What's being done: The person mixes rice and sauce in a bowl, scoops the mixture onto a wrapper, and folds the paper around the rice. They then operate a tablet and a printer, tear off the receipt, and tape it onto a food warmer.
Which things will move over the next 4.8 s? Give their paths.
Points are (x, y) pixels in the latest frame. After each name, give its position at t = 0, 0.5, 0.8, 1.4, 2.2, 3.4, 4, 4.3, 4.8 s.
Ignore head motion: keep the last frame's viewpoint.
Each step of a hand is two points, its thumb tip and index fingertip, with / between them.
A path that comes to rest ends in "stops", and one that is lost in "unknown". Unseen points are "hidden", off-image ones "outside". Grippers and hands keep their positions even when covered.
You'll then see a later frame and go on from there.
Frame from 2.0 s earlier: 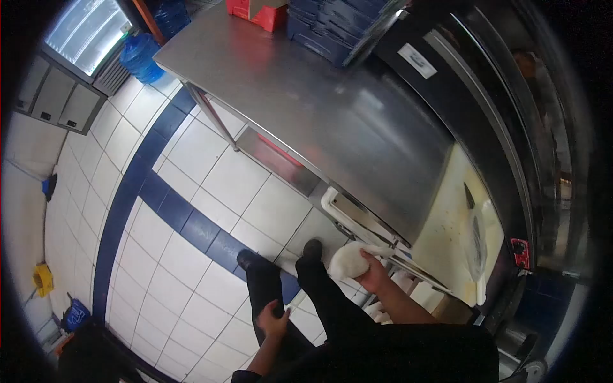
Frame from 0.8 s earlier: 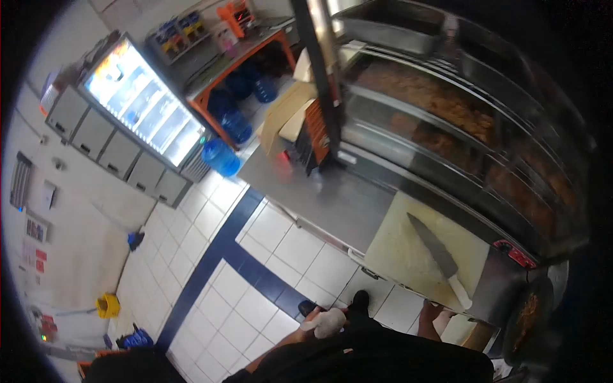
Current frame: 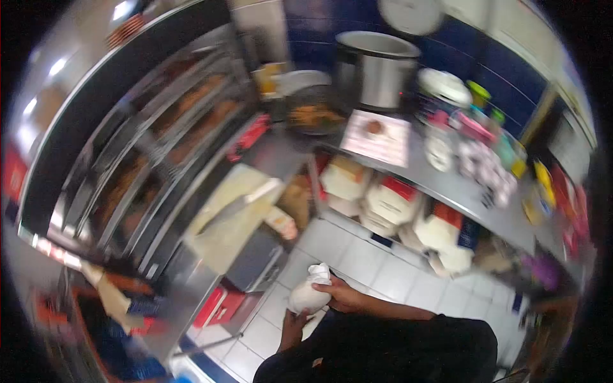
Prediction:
white plastic rice bag: (309, 292) (455, 306) (524, 293) (562, 209) (565, 181) (526, 213) (537, 215) stops
translucent sauce-stained mixing bowl: (538, 205) (538, 205) (538, 205) (538, 205) (538, 205) (550, 187) (541, 188) stops
blue rice paddle: hidden (543, 200) (543, 200) (543, 200) hidden (553, 193) (541, 187) (537, 189) (545, 180)
left hand: (306, 304)/(299, 294) (438, 306)/(437, 292) (514, 298)/(514, 285) (558, 216)/(554, 203) (560, 201)/(556, 183) (529, 233)/(535, 223) (536, 202)/(531, 196) (537, 196)/(529, 189) (538, 197)/(528, 188)
right hand: (314, 282)/(309, 274) (472, 293)/(466, 295) (532, 281)/(531, 283) (566, 216)/(563, 214) (568, 172)/(567, 171) (559, 197)/(557, 189) (544, 199)/(544, 192) (542, 192)/(541, 190) (549, 183)/(548, 184)

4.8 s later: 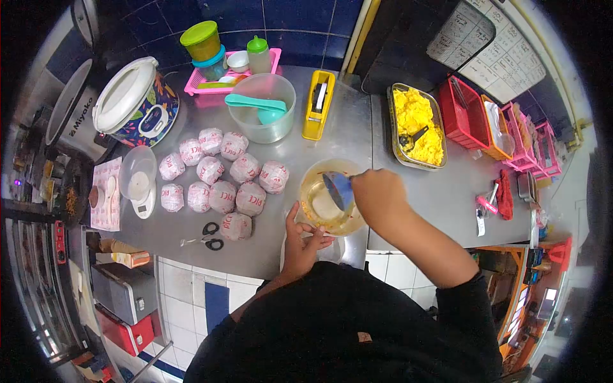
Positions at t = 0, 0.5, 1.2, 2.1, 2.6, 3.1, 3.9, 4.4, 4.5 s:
blue rice paddle: (341, 189) (333, 185) (321, 198) (316, 203) (325, 207) (327, 205) (329, 197) (344, 193) (353, 193)
left hand: (323, 227)/(299, 203) (323, 226)/(297, 200) (322, 229)/(297, 204) (323, 229)/(295, 203) (323, 228)/(295, 203) (322, 228)/(295, 204) (319, 231)/(293, 205) (213, 100)/(209, 91) (220, 85)/(218, 77)
right hand: (365, 189)/(364, 188) (353, 183)/(361, 181) (343, 186)/(352, 180) (335, 202)/(336, 202) (341, 212)/(343, 211) (346, 203)/(350, 202) (335, 195)/(337, 195) (371, 191)/(381, 168) (380, 200)/(390, 179)

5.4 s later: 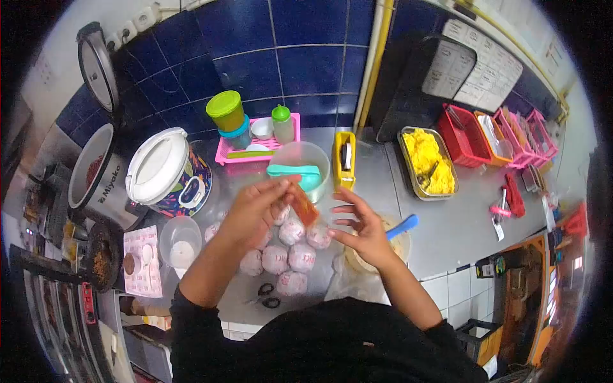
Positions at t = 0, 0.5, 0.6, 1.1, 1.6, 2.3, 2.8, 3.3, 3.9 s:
blue rice paddle: (400, 228) (400, 228) (400, 228) (400, 228) (400, 228) (386, 234) (394, 232) stops
orange chili sauce packet: (303, 205) (386, 268) (393, 270) (392, 268) (379, 260) (379, 255) (391, 260) (399, 265) (398, 267)
left hand: (281, 183)/(294, 176) (359, 264)/(362, 250) (363, 271)/(348, 243) (374, 283)/(372, 279) (363, 274)/(363, 270) (367, 263)/(364, 262) (373, 271)/(373, 265) (389, 282)/(389, 278) (396, 272)/(393, 275)
right hand: (336, 226)/(343, 193) (377, 279)/(371, 273) (386, 279)/(380, 274) (382, 278)/(376, 278) (377, 278)/(371, 280) (407, 240)/(410, 225) (399, 266)/(397, 271) (406, 273)/(402, 272) (404, 263)/(401, 265)

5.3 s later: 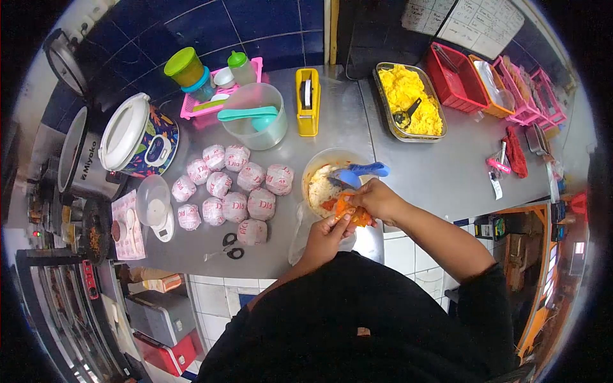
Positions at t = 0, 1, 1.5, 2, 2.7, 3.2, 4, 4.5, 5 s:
orange chili sauce packet: (351, 212) (341, 205) (410, 235) (506, 250) (521, 230) hidden hidden hidden hidden
left hand: (347, 213)/(352, 222) (326, 209)/(326, 205) (409, 222)/(407, 218) (509, 236)/(507, 228) (538, 217)/(534, 216) (533, 226)/(530, 224) (532, 239)/(529, 235) (539, 237)/(536, 233) (545, 240)/(542, 237)
right hand: (346, 200)/(348, 206) (352, 203)/(350, 204) (446, 253)/(451, 227) (508, 253)/(507, 252) (522, 237)/(518, 238) (544, 261)/(541, 265) (574, 261)/(577, 262) (574, 261)/(576, 261) (569, 267)/(572, 267)

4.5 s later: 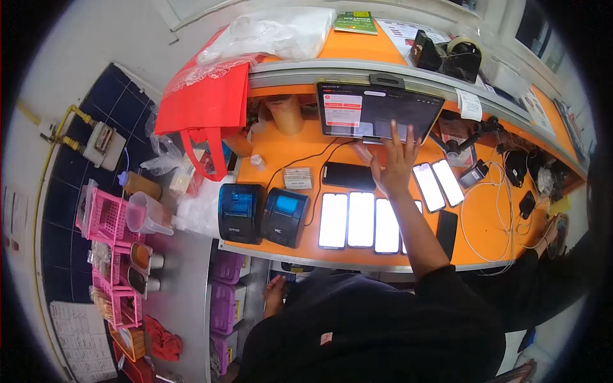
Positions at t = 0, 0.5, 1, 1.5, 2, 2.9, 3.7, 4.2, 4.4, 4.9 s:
left hand: (283, 275)/(280, 272) (291, 264)/(289, 260) (302, 264)/(303, 261) (311, 265)/(315, 264) (300, 254)/(305, 258) (316, 259)/(314, 255) (314, 253)/(318, 245) (307, 255)/(310, 259) (308, 255)/(315, 252) (302, 254)/(305, 254)
right hand: (378, 149)/(384, 135) (389, 174)/(394, 158) (360, 245)/(365, 230) (353, 256)/(353, 245) (348, 259)/(345, 253) (345, 253)/(342, 246) (346, 252)/(358, 264) (339, 258)/(339, 257) (339, 262)/(345, 264) (351, 248)/(354, 249)

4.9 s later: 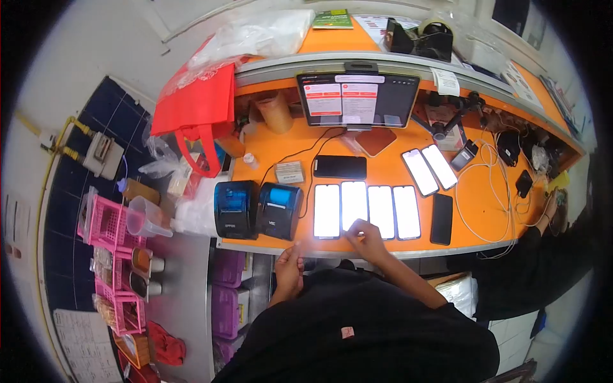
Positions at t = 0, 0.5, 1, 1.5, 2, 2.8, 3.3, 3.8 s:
left hand: (295, 242)/(299, 243) (303, 240)/(302, 231) (291, 227)/(264, 208) (301, 231)/(256, 218) stops
right hand: (344, 233)/(347, 234) (325, 221)/(329, 231) (283, 217)/(276, 192) (285, 218)/(282, 183) (286, 220)/(283, 186) stops

